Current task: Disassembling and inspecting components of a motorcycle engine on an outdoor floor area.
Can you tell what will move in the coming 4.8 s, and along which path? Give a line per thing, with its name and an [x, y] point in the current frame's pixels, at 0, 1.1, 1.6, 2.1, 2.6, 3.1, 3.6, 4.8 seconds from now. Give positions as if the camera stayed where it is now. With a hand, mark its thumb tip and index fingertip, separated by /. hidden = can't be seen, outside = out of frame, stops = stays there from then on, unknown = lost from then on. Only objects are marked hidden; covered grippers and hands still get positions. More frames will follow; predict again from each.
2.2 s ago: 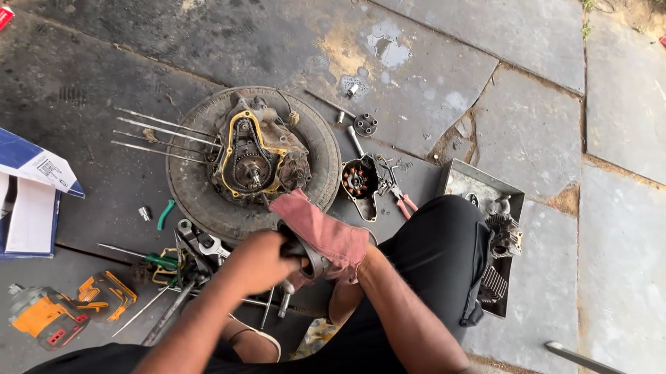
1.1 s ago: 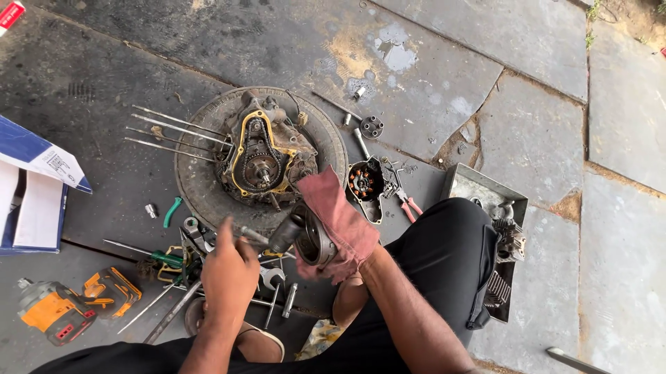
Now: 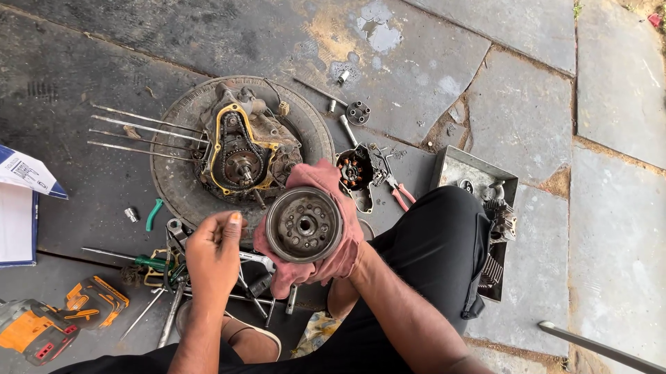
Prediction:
round metal flywheel rotor: [305, 223] [299, 241] [303, 251] [307, 250] [307, 249] [308, 247] stops
red cloth rag: [338, 234] [316, 279] stops
left hand: [241, 219]/[239, 216] [287, 248]/[270, 247] [295, 258]/[282, 258] [297, 259]/[288, 255] [297, 258]/[288, 256] [299, 255]/[288, 253] [300, 250]/[288, 248] [301, 249]/[289, 247]
right hand: [302, 217]/[298, 199] [327, 248]/[329, 249] [348, 219]/[350, 209] [345, 215]/[346, 211] [348, 215]/[348, 215] [331, 223]/[331, 221] [319, 246]/[318, 240] [340, 204]/[350, 208]

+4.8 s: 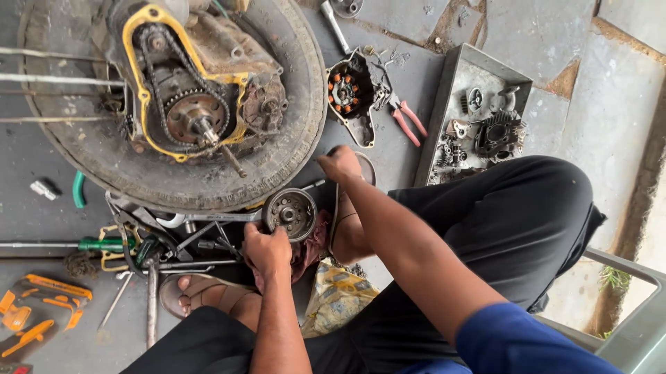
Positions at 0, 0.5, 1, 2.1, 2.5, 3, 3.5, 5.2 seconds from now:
round metal flywheel rotor: [289, 214] [276, 200] [281, 187] [243, 169] [238, 167] [242, 172] [237, 176] [413, 166]
left hand: [280, 226]/[264, 223] [280, 225]/[273, 220] [271, 219]/[262, 212] [238, 196]/[222, 205] [234, 196]/[216, 202] [235, 203]/[211, 203] [228, 211]/[215, 210] unknown
right hand: [321, 157]/[333, 160] [288, 212]/[286, 202] [292, 183]/[302, 170] [211, 144]/[237, 123] [213, 140]/[237, 116] [244, 192]/[252, 172] [260, 193]/[272, 183] [445, 176]/[440, 177]

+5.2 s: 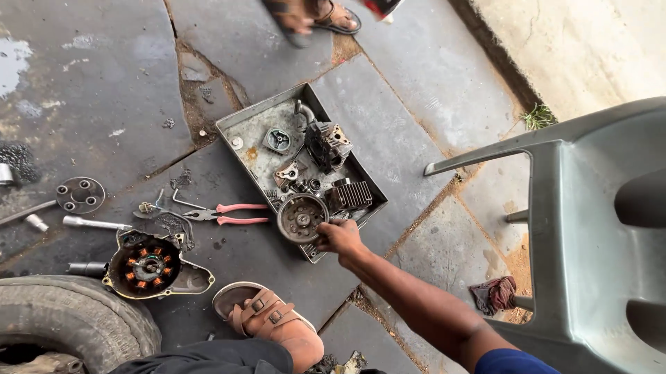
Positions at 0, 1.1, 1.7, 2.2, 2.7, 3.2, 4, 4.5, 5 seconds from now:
round metal flywheel rotor: [302, 218] [200, 237] stops
right hand: [319, 227]/[316, 230] [352, 154]/[357, 144] outside/[253, 350] [215, 200]/[213, 178] unknown

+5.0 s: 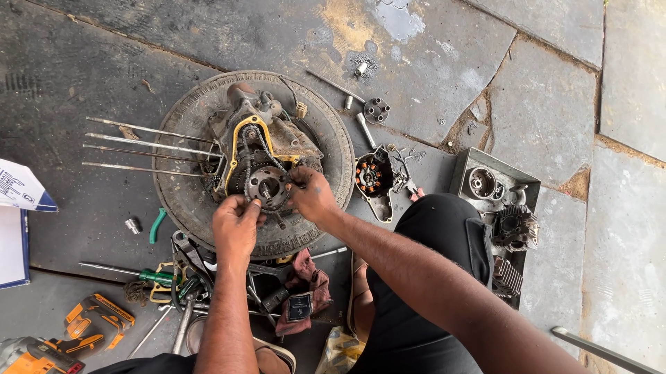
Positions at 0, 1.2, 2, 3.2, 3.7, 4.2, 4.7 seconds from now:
flat sprocket with holes: [266, 187] [269, 187] [207, 206] [185, 211] stops
dark metal chain loop: [253, 153] [256, 151] [259, 158] [246, 147] [248, 144] [255, 143] [252, 174]
left hand: [258, 203]/[257, 203] [255, 195]/[252, 191] [194, 207]/[186, 204] [180, 214]/[172, 218] [182, 213]/[174, 215] [181, 211]/[171, 213] [178, 209]/[167, 201]
right hand: [287, 187]/[286, 180] [286, 186]/[281, 179] [277, 172]/[279, 161] [242, 148]/[243, 148] [245, 142]/[246, 143] [257, 146]/[258, 149] [259, 170]/[260, 167]

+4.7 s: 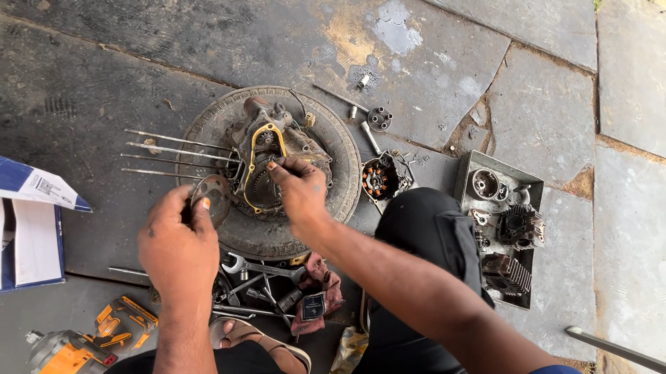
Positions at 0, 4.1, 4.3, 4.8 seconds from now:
flat sprocket with holes: [211, 199] hidden [133, 291] [162, 255]
left hand: [202, 200]/[193, 193] [107, 270]/[109, 265] [145, 300]/[139, 296] [181, 255]/[169, 247]
right hand: [271, 168]/[272, 165] [427, 198]/[424, 199] [413, 143]/[409, 144] [256, 188]/[257, 194]

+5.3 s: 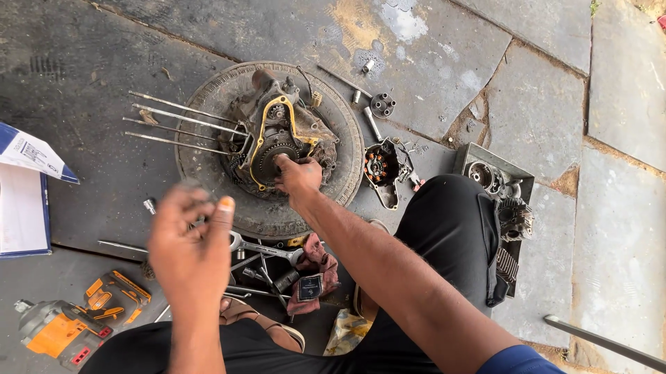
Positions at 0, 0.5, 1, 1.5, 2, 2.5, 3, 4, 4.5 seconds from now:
left hand: [222, 205]/[187, 183] [25, 252]/[118, 183] [226, 180]/[221, 175] [260, 174]/[253, 160] [260, 174]/[254, 160] [254, 171]/[250, 157] [255, 162]/[254, 157] [258, 166]/[256, 158] [261, 165]/[259, 159]

